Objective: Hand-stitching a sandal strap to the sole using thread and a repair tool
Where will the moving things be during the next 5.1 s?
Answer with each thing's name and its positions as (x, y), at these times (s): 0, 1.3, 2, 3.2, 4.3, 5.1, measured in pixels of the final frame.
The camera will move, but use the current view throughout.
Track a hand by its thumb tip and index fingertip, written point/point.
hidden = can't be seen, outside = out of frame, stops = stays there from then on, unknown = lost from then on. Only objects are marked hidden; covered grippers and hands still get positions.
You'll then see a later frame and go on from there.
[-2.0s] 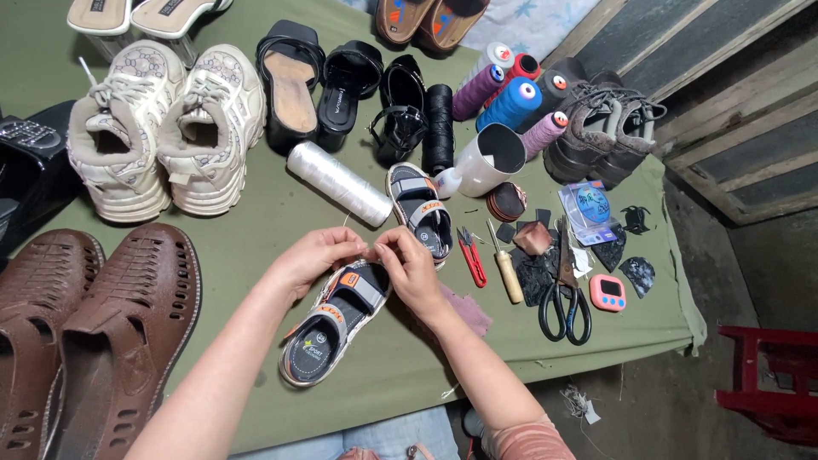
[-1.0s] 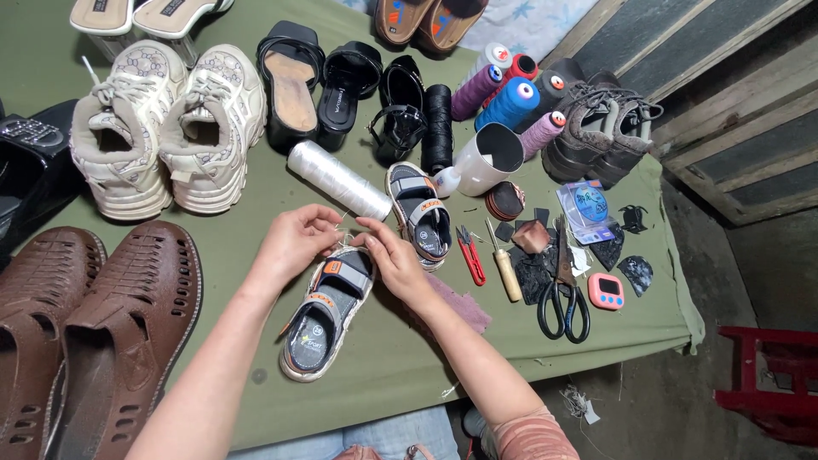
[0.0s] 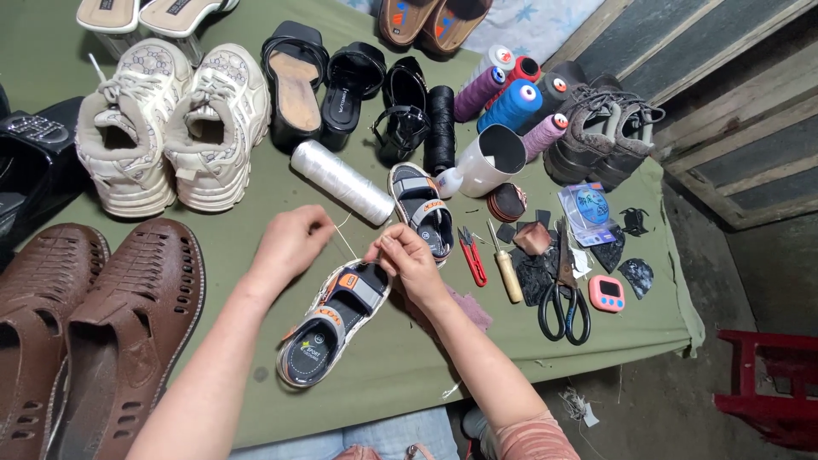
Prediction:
grey and orange child's sandal: (332, 322) (338, 329) (340, 324) (347, 302) (354, 304) (363, 308)
wooden-handled stitching awl: (506, 268) (506, 268) (506, 268) (459, 289) (412, 290) (412, 293)
strand of white thread: (346, 243) (339, 247) (338, 250) (329, 224) stops
left hand: (331, 231)/(330, 232) (333, 207)/(341, 213) (333, 209)/(338, 209) (364, 272)/(358, 243) (368, 268)/(362, 247) (381, 277)/(370, 260)
right hand: (383, 237)/(380, 243) (358, 276)/(356, 280) (374, 254)/(371, 260) (456, 292)/(460, 271) (418, 305)/(421, 283) (413, 307)/(418, 288)

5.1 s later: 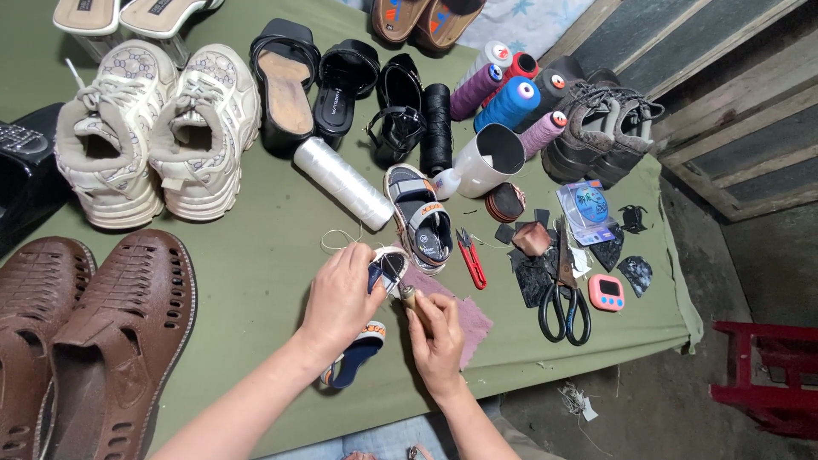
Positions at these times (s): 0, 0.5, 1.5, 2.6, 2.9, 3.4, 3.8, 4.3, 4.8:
grey and orange child's sandal: (362, 316) (361, 316) (359, 309) (343, 315) (339, 316) (350, 313) (354, 311) (347, 317) (340, 306)
wooden-handled stitching awl: (412, 300) (410, 301) (394, 293) (398, 297) (397, 297) (405, 296) (405, 294) (403, 303) (385, 287)
strand of white thread: (332, 238) (332, 238) (332, 238) (365, 261) (363, 253) (342, 246) (327, 241) (360, 258) (357, 251)
left hand: (379, 284)/(369, 267) (377, 281)/(367, 270) (370, 276)/(364, 256) (350, 247)/(350, 256) (351, 243)/(358, 238) (370, 258)/(372, 239) (372, 264)/(373, 256) (366, 263)/(378, 263) (366, 254)/(373, 243)
right hand: (413, 313)/(418, 294) (407, 309)/(412, 290) (388, 299)/(399, 280) (402, 300)/(403, 286) (401, 305)/(405, 282) (407, 302)/(412, 279) (408, 301)/(412, 280) (405, 304)/(408, 283) (385, 278)/(376, 268)

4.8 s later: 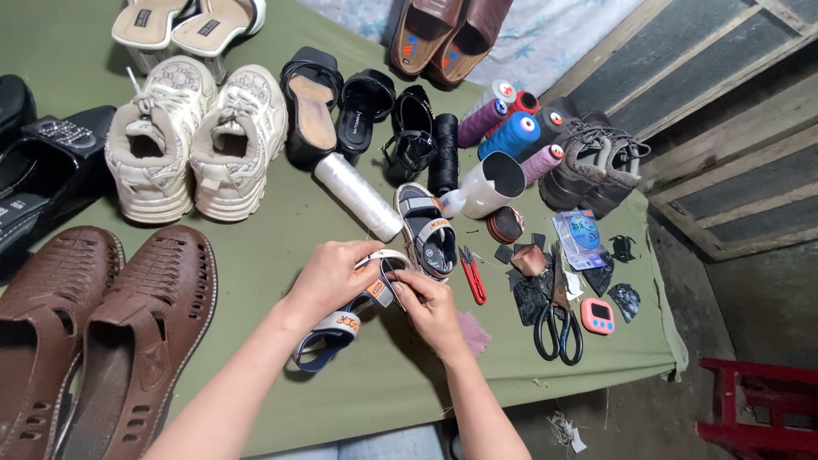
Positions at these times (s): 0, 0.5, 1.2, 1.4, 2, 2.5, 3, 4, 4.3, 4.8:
wooden-handled stitching awl: (399, 289) (405, 297) (445, 287) (460, 290) (508, 301) stops
strand of white thread: (369, 258) (364, 250) (356, 239) (361, 241) (371, 248) stops
left hand: (378, 261)/(384, 251) (380, 270)/(380, 246) (352, 246)/(362, 232) (352, 249)/(358, 242) (360, 256)/(374, 241) (376, 257)/(380, 248) (369, 254)/(372, 250) (371, 239)/(376, 236) (368, 236)/(370, 239) (360, 224)/(360, 228)
right hand: (394, 285)/(386, 275) (401, 296)/(400, 282) (439, 291)/(438, 281) (485, 287)/(488, 277) (382, 252)/(383, 251) (389, 230)/(383, 233) (375, 247)/(377, 246) (372, 252)/(377, 236) (379, 244)/(378, 247) (390, 240)/(388, 247)

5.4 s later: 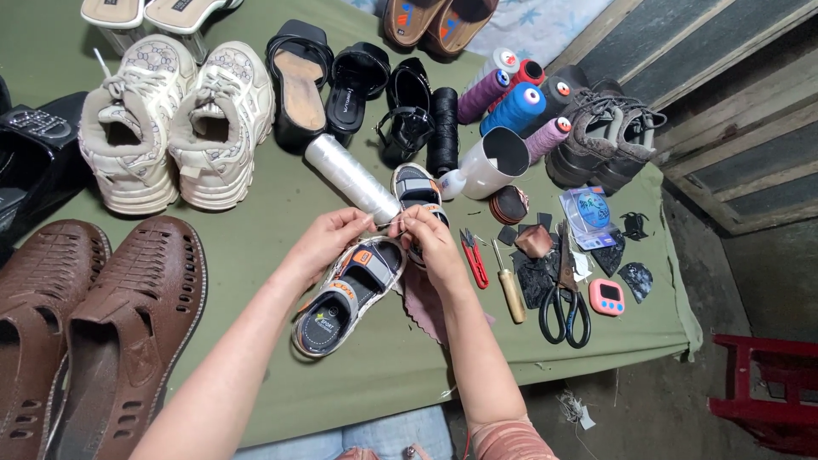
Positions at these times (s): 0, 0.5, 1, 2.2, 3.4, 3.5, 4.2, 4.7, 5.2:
grey and orange child's sandal: (348, 296) (348, 298) (348, 299) (350, 298) (358, 310) (357, 309) (346, 319) (339, 314) (336, 315)
strand of white thread: (383, 231) (385, 242) (385, 244) (386, 239) (395, 252) (393, 251) (363, 251) (371, 248) (365, 243)
left hand: (373, 221)/(378, 230) (379, 226)/(378, 234) (387, 234)/(381, 241) (366, 230)/(363, 224) (382, 242)/(361, 252) (376, 237)/(360, 250) (327, 192)/(318, 216) (364, 231)/(348, 240) (364, 218)/(344, 247)
right hand: (404, 219)/(400, 228) (394, 242)/(395, 256) (387, 252)/(396, 273) (403, 237)/(400, 244) (421, 238)/(419, 242) (421, 240)/(419, 243) (402, 256)/(398, 258) (383, 252)/(380, 257) (371, 257)/(371, 258)

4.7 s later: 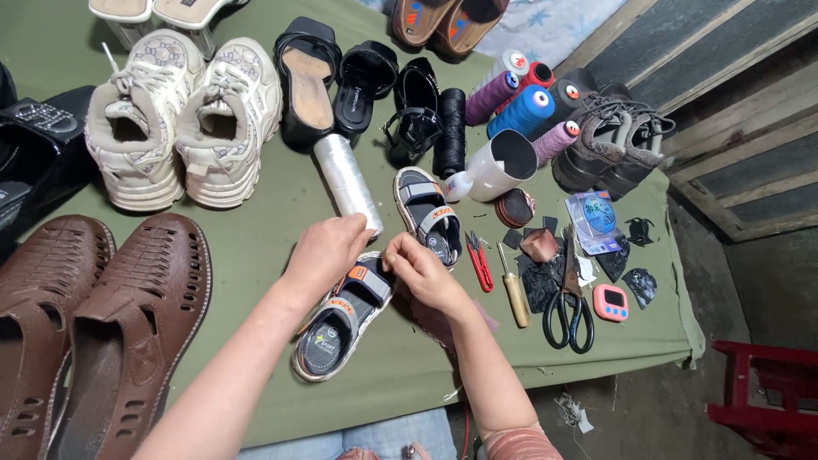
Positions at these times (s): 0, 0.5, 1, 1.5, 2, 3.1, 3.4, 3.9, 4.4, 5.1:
grey and orange child's sandal: (343, 316) (340, 316) (344, 315) (341, 314) (347, 311) (355, 335) (358, 339) (357, 336) (360, 334) (369, 334)
wooden-handled stitching awl: (514, 293) (514, 293) (514, 293) (514, 293) (514, 293) (510, 278) (473, 307) (429, 322) (424, 320) (425, 310)
strand of white thread: (377, 249) (373, 245) (371, 244) (362, 245) (360, 249) (349, 243) stops
left hand: (370, 232)/(354, 241) (370, 219)/(350, 248) (361, 209)/(343, 247) (349, 197)/(344, 238) (349, 211)/(337, 215) (366, 318)/(373, 292) (376, 325)/(377, 300) (375, 317)/(377, 287) (380, 315)/(378, 286) (383, 311)/(385, 287)
right hand: (388, 254)/(386, 258) (376, 258)/(376, 260) (382, 257)/(380, 257) (374, 263)/(377, 261) (387, 261)/(390, 264) (507, 282)/(513, 269) (469, 313)/(467, 289) (422, 330)/(418, 309) (418, 327)/(415, 306) (420, 317)/(419, 298)

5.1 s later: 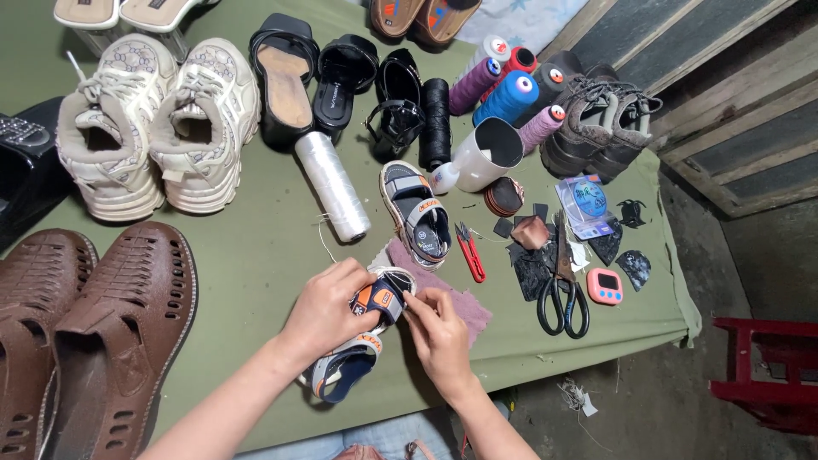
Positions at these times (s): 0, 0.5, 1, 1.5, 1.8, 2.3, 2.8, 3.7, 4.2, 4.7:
grey and orange child's sandal: (358, 332) (357, 333) (356, 334) (357, 332) (361, 335) (353, 337) (356, 334) (345, 355) (348, 313) (348, 315)
strand of white thread: (322, 238) (322, 238) (322, 238) (322, 238) (322, 238) (322, 238) (322, 238) (376, 276) (373, 256) (373, 256)
left hand: (371, 308)/(371, 284) (371, 308)/(375, 284) (377, 309)/(377, 285) (377, 308)/(378, 285) (398, 310)/(410, 283) (378, 307)/(399, 271) (371, 275)/(404, 233) (376, 276)/(379, 272) (362, 258)/(367, 252) (360, 254)/(361, 252)
right hand: (409, 312)/(406, 293) (408, 309)/(405, 291) (410, 310)/(400, 291) (405, 302)/(397, 286) (403, 305)/(393, 290) (402, 310)/(398, 288) (408, 314)/(399, 296) (402, 321)/(396, 303) (402, 296)/(401, 276) (398, 295)/(402, 282)

